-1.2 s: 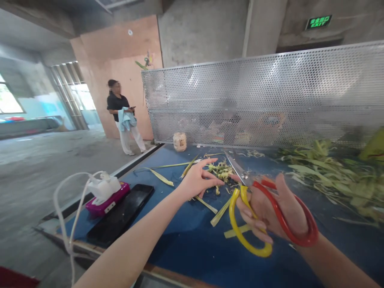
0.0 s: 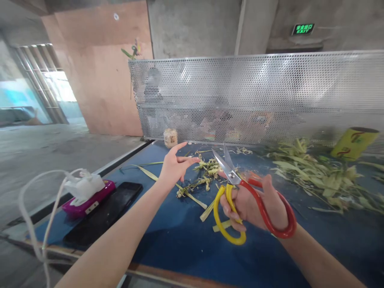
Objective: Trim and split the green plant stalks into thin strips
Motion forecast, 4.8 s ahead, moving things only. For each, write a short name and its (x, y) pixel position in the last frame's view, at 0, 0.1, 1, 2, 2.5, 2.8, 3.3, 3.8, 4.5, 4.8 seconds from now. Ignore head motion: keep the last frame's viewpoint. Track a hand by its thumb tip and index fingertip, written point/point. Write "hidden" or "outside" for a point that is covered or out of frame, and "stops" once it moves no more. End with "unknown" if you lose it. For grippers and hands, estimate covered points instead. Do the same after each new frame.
red and yellow handled scissors: (241, 190) (241, 191) (241, 189) (238, 191) (259, 180) (252, 184) (246, 185) (241, 186) stops
thin dark thread: (199, 162) (200, 162) (217, 187) (207, 173) (205, 173) (201, 170) (193, 166) (186, 162) (182, 174) (191, 179)
left hand: (199, 158)/(187, 144) (200, 159)/(188, 144) (219, 185)/(199, 147) (207, 170)/(188, 143) (207, 171)/(189, 146) (203, 187)/(207, 155) (199, 168)/(198, 142) (184, 153)/(181, 132) (184, 169)/(185, 154) (188, 186)/(193, 166)
right hand: (268, 172)/(233, 203) (267, 172)/(233, 203) (267, 171)/(223, 183) (264, 176)/(229, 203) (296, 168)/(240, 159) (275, 171)/(233, 182) (273, 170)/(240, 196) (251, 169)/(222, 174) (251, 170)/(223, 173) (250, 169)/(226, 171)

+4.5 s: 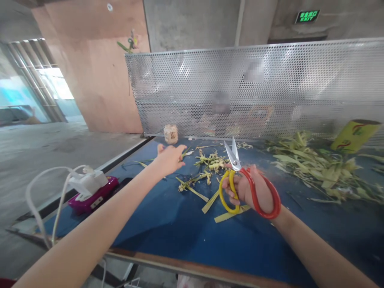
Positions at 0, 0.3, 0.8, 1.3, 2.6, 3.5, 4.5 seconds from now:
red and yellow handled scissors: (241, 178) (242, 177) (245, 175) (243, 175) (245, 172) (247, 171) (229, 117)
thin dark thread: (183, 169) (192, 174) (174, 156) hidden hidden (196, 94) hidden
left hand: (185, 164)/(185, 150) (189, 180)/(194, 161) (175, 149)/(180, 128) (182, 154)/(196, 146) (195, 166)/(194, 146) (200, 64)/(188, 48) unknown
right hand: (251, 163)/(224, 167) (250, 162)/(227, 165) (255, 160)/(236, 184) (250, 162)/(229, 167) (252, 161)/(228, 166) (244, 163)/(233, 166) (215, 109)/(222, 105)

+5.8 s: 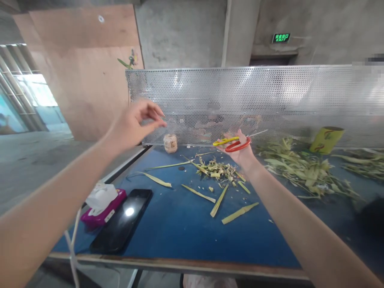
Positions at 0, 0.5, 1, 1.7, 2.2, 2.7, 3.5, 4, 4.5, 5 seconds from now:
red and yellow handled scissors: (237, 142) (231, 156) (245, 163) (245, 164) (244, 164) (240, 167) (212, 156) (225, 158) (229, 156) (233, 165)
thin dark thread: (168, 128) (198, 138) (198, 134) (198, 130) (197, 116) (197, 105) (198, 75) (190, 108) (186, 125) (170, 95)
left hand: (164, 121)/(160, 112) (191, 133)/(188, 128) (205, 159)/(203, 157) (204, 118)/(204, 119) (194, 85)/(192, 88) (154, 67)/(151, 74) (207, 8)/(216, 17) unknown
right hand: (238, 129)/(233, 133) (238, 142)/(226, 146) (238, 156)/(243, 155) (238, 157)/(242, 156) (236, 158)/(241, 159) (231, 160)/(237, 161) (210, 148)/(207, 149) (225, 148)/(220, 149) (224, 151)/(219, 151) (231, 158)/(221, 158)

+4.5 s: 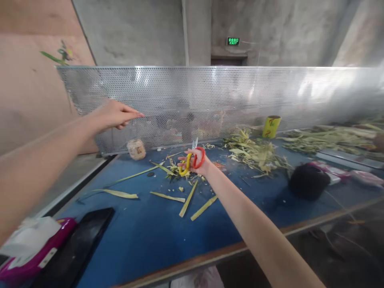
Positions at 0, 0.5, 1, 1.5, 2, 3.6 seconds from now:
red and yellow handled scissors: (193, 155) (196, 163) (197, 166) (196, 167) (195, 169) (190, 167)
thin dark thread: (143, 130) (118, 98) hidden hidden hidden hidden
left hand: (144, 119)/(143, 120) (120, 72)/(110, 73) (157, 144)/(155, 139) (165, 169)/(168, 153) (148, 180)/(162, 167) unknown
right hand: (188, 151)/(183, 152) (193, 157)/(185, 159) (191, 161)/(186, 162) (190, 162)/(186, 164) (188, 163)/(186, 166) (183, 166)/(179, 166)

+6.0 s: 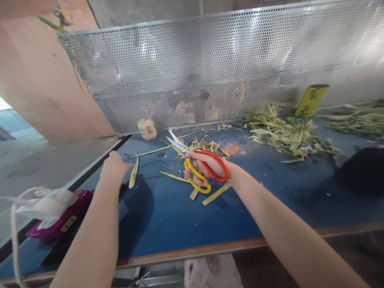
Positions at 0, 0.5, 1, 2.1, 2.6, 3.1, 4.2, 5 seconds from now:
red and yellow handled scissors: (194, 160) (194, 161) (194, 164) (190, 161) (191, 159) (192, 159) (193, 158) (187, 164)
thin green stalk strip: (128, 157) (133, 149) (139, 138) (165, 149) (133, 166) (132, 166) (123, 172) (123, 171)
pale green curved leaf strip: (134, 172) (134, 172) (136, 176) (140, 182) stops
right hand: (188, 150)/(184, 168) (188, 150)/(184, 168) (187, 153)/(188, 177) (202, 139)/(182, 168) (205, 138)/(183, 166) (206, 136)/(187, 168) (208, 136)/(190, 172) (202, 140)/(186, 183)

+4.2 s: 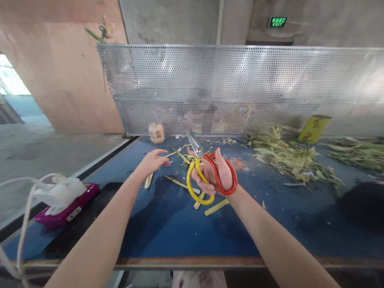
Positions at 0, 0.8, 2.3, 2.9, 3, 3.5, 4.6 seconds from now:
red and yellow handled scissors: (203, 166) (197, 171) (215, 159) (194, 188) (193, 189) (194, 186) (195, 174)
thin green stalk strip: (133, 170) (136, 169) (140, 166) (169, 143) (170, 144) (162, 139) (173, 141)
left hand: (169, 158)/(168, 153) (178, 152)/(178, 141) (180, 149)/(187, 152) (169, 142)/(176, 140) (170, 142)/(178, 141) (160, 138)/(167, 135) (171, 142)/(178, 140)
right hand: (219, 148)/(199, 179) (213, 151)/(195, 189) (231, 147)/(207, 153) (203, 159)/(194, 206) (201, 160)/(193, 205) (202, 160)/(192, 203) (209, 155)/(187, 186)

